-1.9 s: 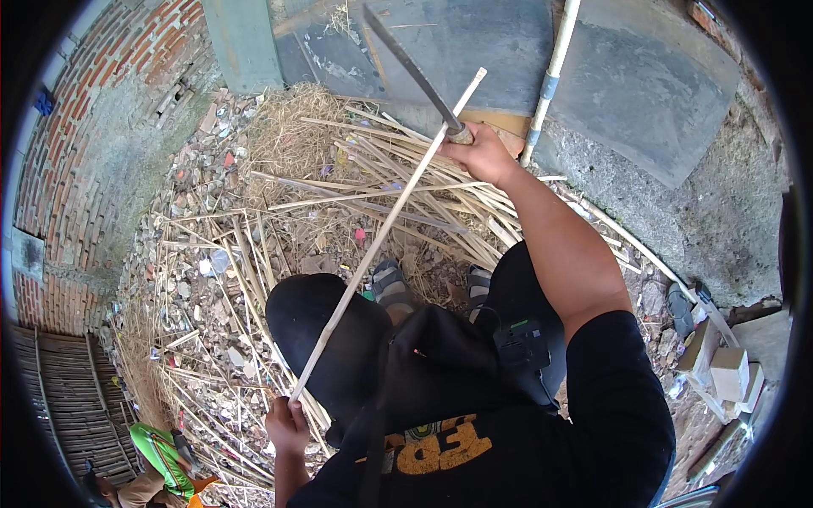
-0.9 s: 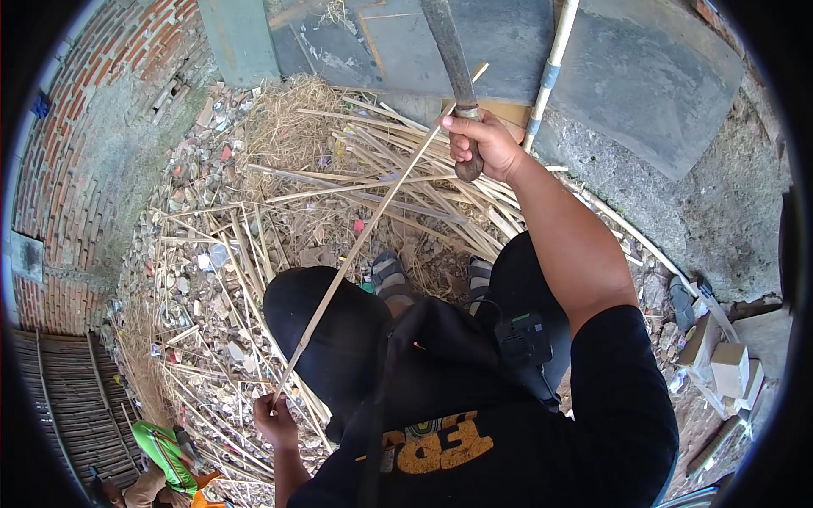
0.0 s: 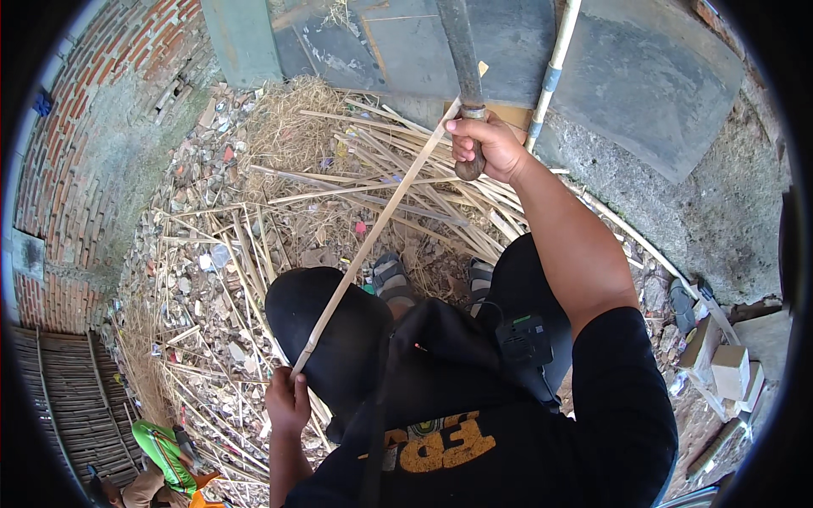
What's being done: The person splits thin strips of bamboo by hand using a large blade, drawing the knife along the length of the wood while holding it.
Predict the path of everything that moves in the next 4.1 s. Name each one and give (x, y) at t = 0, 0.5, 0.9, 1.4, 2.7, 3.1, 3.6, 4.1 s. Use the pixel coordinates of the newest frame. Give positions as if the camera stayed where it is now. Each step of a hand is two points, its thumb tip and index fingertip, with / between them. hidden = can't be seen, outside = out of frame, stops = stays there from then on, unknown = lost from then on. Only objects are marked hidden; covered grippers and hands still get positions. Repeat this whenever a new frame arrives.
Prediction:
machete with wooden handle: (466, 71) (356, 190) (357, 191) (358, 193) (414, 134) (422, 132) (418, 135) (371, 196)
long thin bamboo strip: (379, 226) (365, 229) (365, 235) (363, 235) (356, 229) (360, 230) (357, 230) (357, 257)
left hand: (300, 377)/(292, 373) (296, 375)/(302, 390) (296, 374)/(301, 389) (298, 372)/(303, 386) (292, 366)/(301, 391) (297, 369)/(302, 387) (292, 371)/(297, 392) (287, 391)/(288, 409)
right hand: (449, 124)/(454, 123) (422, 198)/(425, 180) (429, 198)/(428, 182) (424, 200)/(421, 186) (444, 162)/(443, 144) (453, 156)/(450, 144) (452, 159)/(447, 148) (444, 183)/(438, 173)

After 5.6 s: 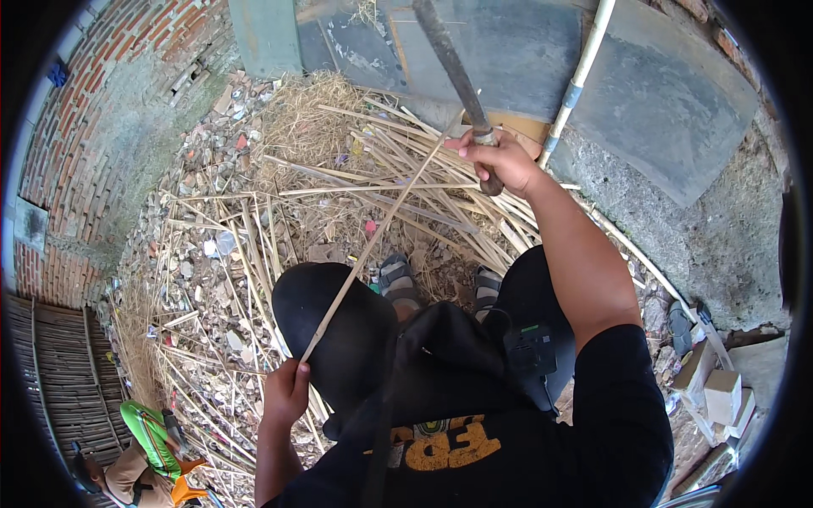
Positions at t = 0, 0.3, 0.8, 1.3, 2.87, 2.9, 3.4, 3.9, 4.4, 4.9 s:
machete with wooden handle: (462, 86) (449, 97) (455, 90) (458, 91) (449, 80) (448, 83) (362, 214) (364, 174) (360, 245) (373, 181)
long thin bamboo strip: (375, 239) (386, 242) (384, 258) (388, 260) (367, 239) (359, 228) (375, 221) (371, 221) (365, 235) (361, 233)
left hand: (304, 364)/(299, 378) (313, 369)/(304, 383) (276, 370)/(262, 345) outside/(458, 490) (311, 387)/(312, 398) (308, 383)/(311, 394) (320, 338)/(324, 347) (319, 336)/(321, 345) (314, 364)/(317, 379) (311, 358)/(315, 373)
right hand: (461, 151)/(463, 149) (456, 162)/(454, 159) (464, 160)/(458, 154) (466, 160)/(464, 156) (461, 152)/(463, 150) (461, 151)/(466, 151) (435, 213)/(430, 199) (427, 200)/(424, 188) (428, 231)/(425, 218) (437, 203)/(433, 192)

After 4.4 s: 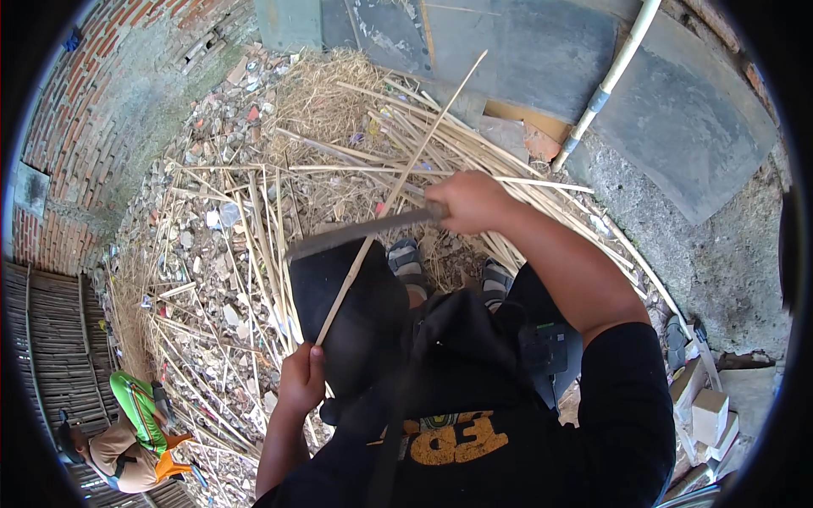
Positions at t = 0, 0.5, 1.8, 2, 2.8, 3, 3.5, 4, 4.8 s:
machete with wooden handle: (375, 226) (395, 161) (380, 183) (364, 188) (370, 200) (381, 188) (363, 205) (396, 162) (400, 151)
right hand: (446, 218)/(445, 204) (458, 190)/(454, 179) (444, 200)/(441, 188) (439, 206)/(437, 190) (444, 211)/(443, 201) (454, 205)/(448, 192) (442, 211)/(437, 195) (456, 190)/(456, 182) (467, 178)/(463, 167)

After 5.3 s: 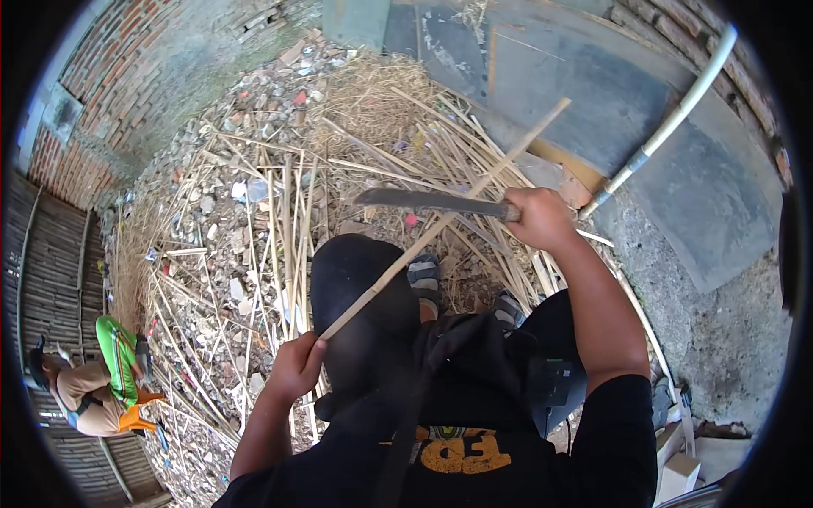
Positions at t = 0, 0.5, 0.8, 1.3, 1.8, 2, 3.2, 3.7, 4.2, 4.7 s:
machete with wooden handle: (445, 202) (441, 201) (434, 217) (431, 213) (435, 205) (487, 182) (453, 188) (439, 207) (426, 221) (444, 193)
long thin bamboo strip: (427, 237) (418, 222) (427, 225) (418, 219) (419, 229) (421, 230) (424, 224) stops
right hand: (512, 221)/(512, 207) (507, 224)/(510, 209) (502, 229)/(505, 215) (500, 230)/(502, 216) (497, 227)/(499, 213) (514, 215)/(517, 205) (505, 217)/(514, 208) (499, 229)/(505, 218) (494, 232)/(495, 219) (497, 230)/(497, 218)

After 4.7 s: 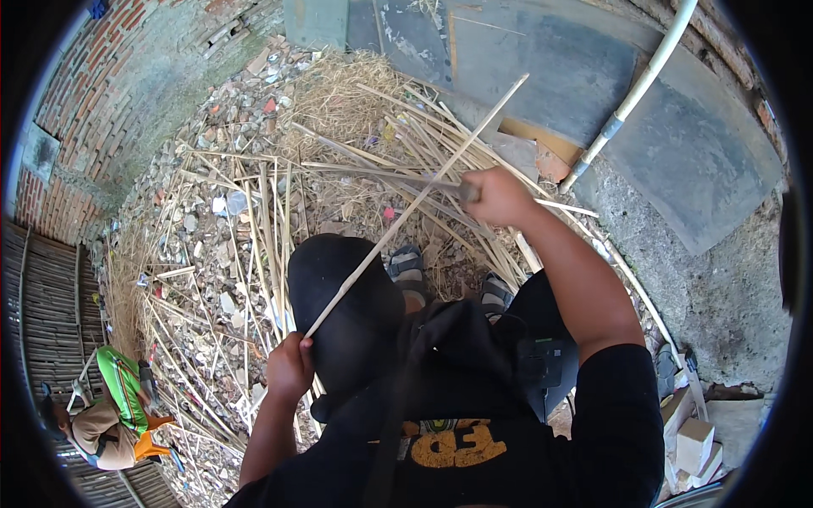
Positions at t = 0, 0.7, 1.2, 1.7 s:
machete with wooden handle: (413, 182) (411, 209) (428, 170) (407, 189)
long thin bamboo strip: (403, 218) (413, 223) (412, 244) (399, 205)
left hand: (308, 339)/(303, 345) (314, 343)/(306, 352) (293, 364)/(276, 372) (299, 347)/(297, 360)
right hand: (471, 213)/(470, 201) (482, 216)/(482, 201) (479, 195)/(490, 185) (459, 209)/(469, 199)

